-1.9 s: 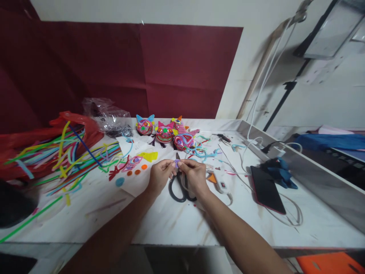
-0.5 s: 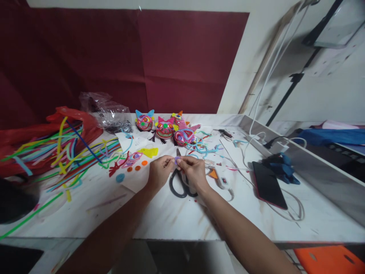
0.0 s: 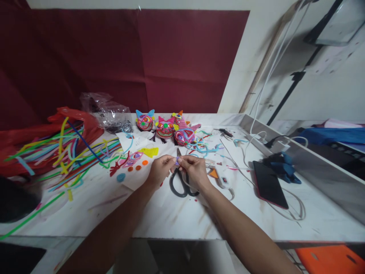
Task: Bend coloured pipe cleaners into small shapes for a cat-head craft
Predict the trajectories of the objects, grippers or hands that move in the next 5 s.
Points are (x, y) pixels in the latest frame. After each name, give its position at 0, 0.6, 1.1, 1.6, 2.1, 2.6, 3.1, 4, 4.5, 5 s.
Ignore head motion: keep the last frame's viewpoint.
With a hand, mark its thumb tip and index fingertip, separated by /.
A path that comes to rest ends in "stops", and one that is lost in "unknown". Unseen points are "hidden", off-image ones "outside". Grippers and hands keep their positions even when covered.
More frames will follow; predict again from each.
right hand: (177, 159)/(177, 162) (175, 160)/(178, 165) (177, 159)/(179, 165) (176, 159)/(179, 163) (176, 158)/(178, 164) (176, 159)/(178, 163) (179, 157)/(178, 160) (176, 164)/(177, 165) (177, 164)/(180, 169) (178, 165)/(181, 170)

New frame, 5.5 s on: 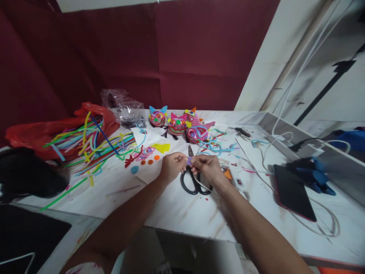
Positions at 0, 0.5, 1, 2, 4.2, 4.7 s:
purple pipe cleaner coil: (189, 161) (185, 161) (174, 149) (165, 156) stops
left hand: (188, 160)/(188, 160) (180, 152)/(185, 156) (178, 152)/(176, 144) (158, 152)/(162, 150) unknown
right hand: (189, 160)/(189, 164) (192, 159)/(186, 153) (199, 157)/(193, 152) (197, 160)/(191, 160) (195, 163)/(189, 163) (195, 163)/(189, 162)

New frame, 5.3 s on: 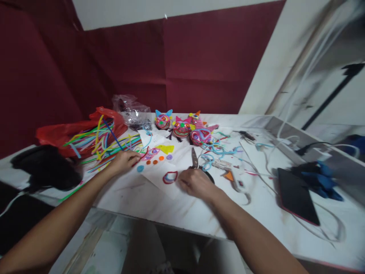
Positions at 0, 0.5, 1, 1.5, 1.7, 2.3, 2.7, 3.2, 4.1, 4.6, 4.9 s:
light blue pipe cleaner: (213, 152) (212, 151) (210, 154) (186, 167) (185, 164) (187, 156) (189, 163) (187, 162) (196, 164) (191, 166) (185, 159)
left hand: (140, 158)/(143, 159) (184, 161)/(187, 162) (186, 162)/(188, 162) (187, 156)/(187, 159) (185, 155)/(185, 157) (178, 151)/(180, 151) (185, 158)/(184, 165) (185, 157)/(182, 166) (184, 160)/(189, 159) (184, 158)/(185, 159) (182, 156)/(185, 162)
right hand: (182, 181)/(181, 186) (207, 154)/(205, 154) (215, 149)/(213, 152) (190, 163)/(187, 165) (189, 166)/(185, 162) (192, 162)/(192, 163) (190, 164)/(187, 164) (190, 161)/(186, 162) (193, 161)/(193, 158) (191, 161)/(193, 155) (191, 164)/(189, 160)

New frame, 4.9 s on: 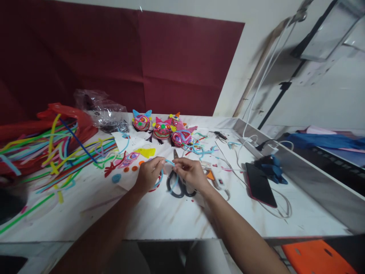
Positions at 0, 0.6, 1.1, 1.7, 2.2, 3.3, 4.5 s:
light blue pipe cleaner: (168, 164) (163, 180) (169, 183) (169, 184) (170, 187) (170, 184) (174, 192)
left hand: (164, 161)/(167, 167) (167, 165)/(168, 174) (165, 165)/(167, 171) (167, 166)/(169, 171) unknown
right hand: (174, 169)/(171, 164) (177, 169)/(174, 171) (179, 169)/(175, 172) (178, 171)/(175, 173) (177, 173)/(176, 177) (183, 164)/(179, 164) (179, 171)/(178, 172)

